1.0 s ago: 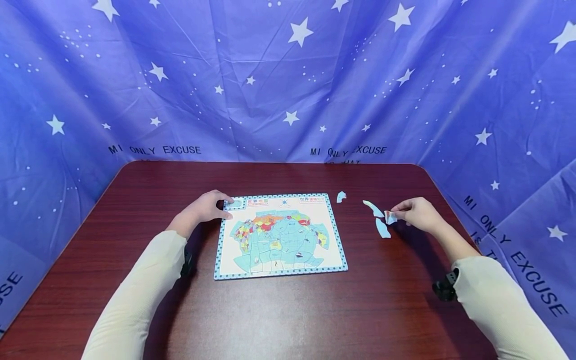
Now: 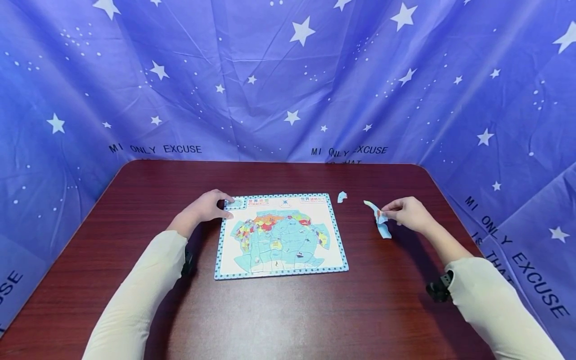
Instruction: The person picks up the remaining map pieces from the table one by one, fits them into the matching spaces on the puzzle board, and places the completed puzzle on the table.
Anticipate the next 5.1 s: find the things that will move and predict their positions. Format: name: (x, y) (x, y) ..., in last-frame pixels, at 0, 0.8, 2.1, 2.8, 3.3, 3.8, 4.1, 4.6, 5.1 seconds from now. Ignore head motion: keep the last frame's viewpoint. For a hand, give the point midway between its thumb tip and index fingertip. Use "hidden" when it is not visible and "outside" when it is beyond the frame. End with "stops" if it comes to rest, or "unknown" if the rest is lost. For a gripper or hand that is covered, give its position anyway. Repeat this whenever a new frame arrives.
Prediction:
small blue map piece with red and yellow patch: (382, 217) (371, 217) (356, 220) (351, 222) (346, 225) (344, 229) (341, 230) (335, 235) (331, 239)
right hand: (389, 213) (380, 213) (365, 216) (359, 220) (354, 223) (350, 225) (346, 227) (341, 232) (337, 236)

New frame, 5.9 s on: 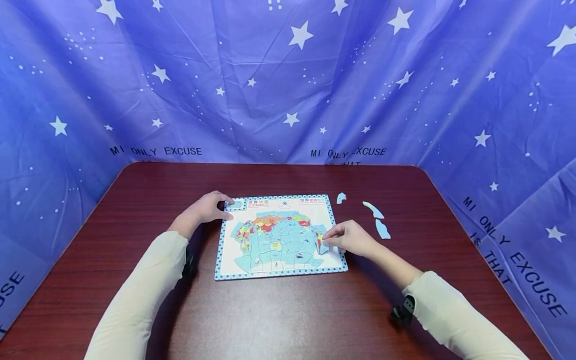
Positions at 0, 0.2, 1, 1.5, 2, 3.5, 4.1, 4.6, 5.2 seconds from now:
right hand: (328, 243) (327, 245) (329, 250) (329, 252) (329, 254) (324, 255) (324, 255) (328, 249) (338, 237)

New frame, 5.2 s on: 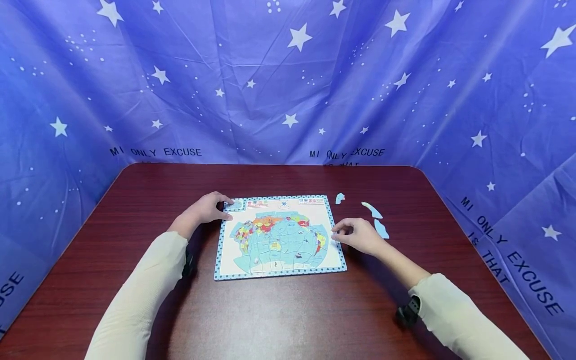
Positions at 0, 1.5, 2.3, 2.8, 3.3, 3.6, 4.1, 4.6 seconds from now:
right hand: (338, 237) (375, 217) (383, 218) (384, 218) (383, 216) stops

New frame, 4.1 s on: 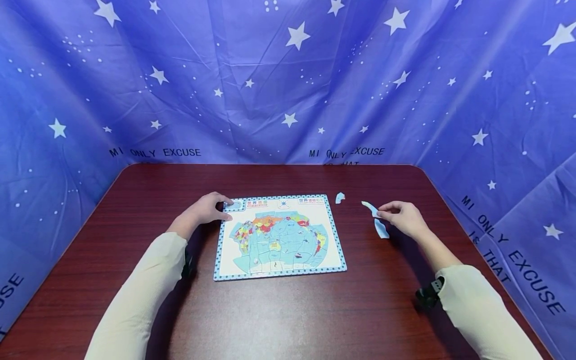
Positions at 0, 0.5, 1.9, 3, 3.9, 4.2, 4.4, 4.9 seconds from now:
right hand: (384, 213) (384, 212) (385, 216) (385, 226) stops

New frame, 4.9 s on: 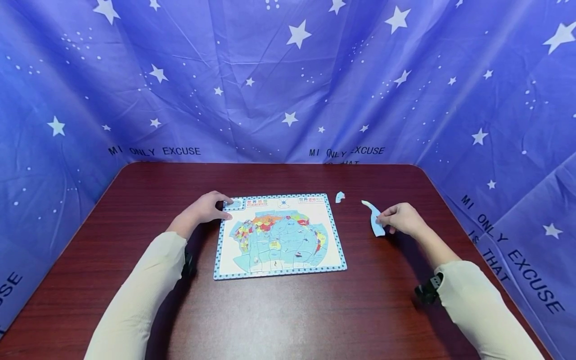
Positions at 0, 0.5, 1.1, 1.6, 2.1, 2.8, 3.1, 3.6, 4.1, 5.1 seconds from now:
wide light blue map piece: (377, 225) (368, 221) (355, 217) (344, 216) (333, 216) (324, 218) (318, 219) (308, 220) (297, 224) (279, 229)
right hand: (383, 223) (375, 218) (361, 213) (350, 211) (340, 212) (329, 213) (323, 214) (312, 215) (301, 218) (281, 223)

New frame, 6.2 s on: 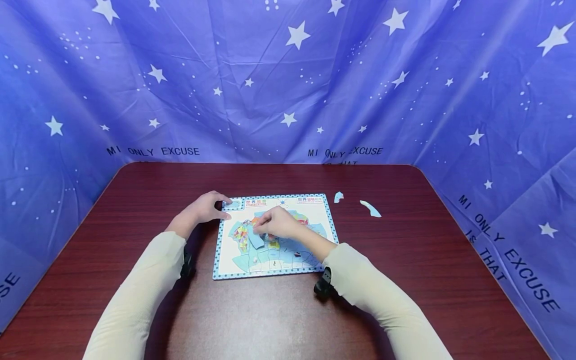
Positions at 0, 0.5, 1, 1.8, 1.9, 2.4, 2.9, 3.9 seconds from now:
wide light blue map piece: (255, 238) (241, 244) (233, 246) stops
right hand: (256, 233) (242, 237) (234, 241) (234, 245) (233, 246) (231, 250) (232, 251) (227, 249)

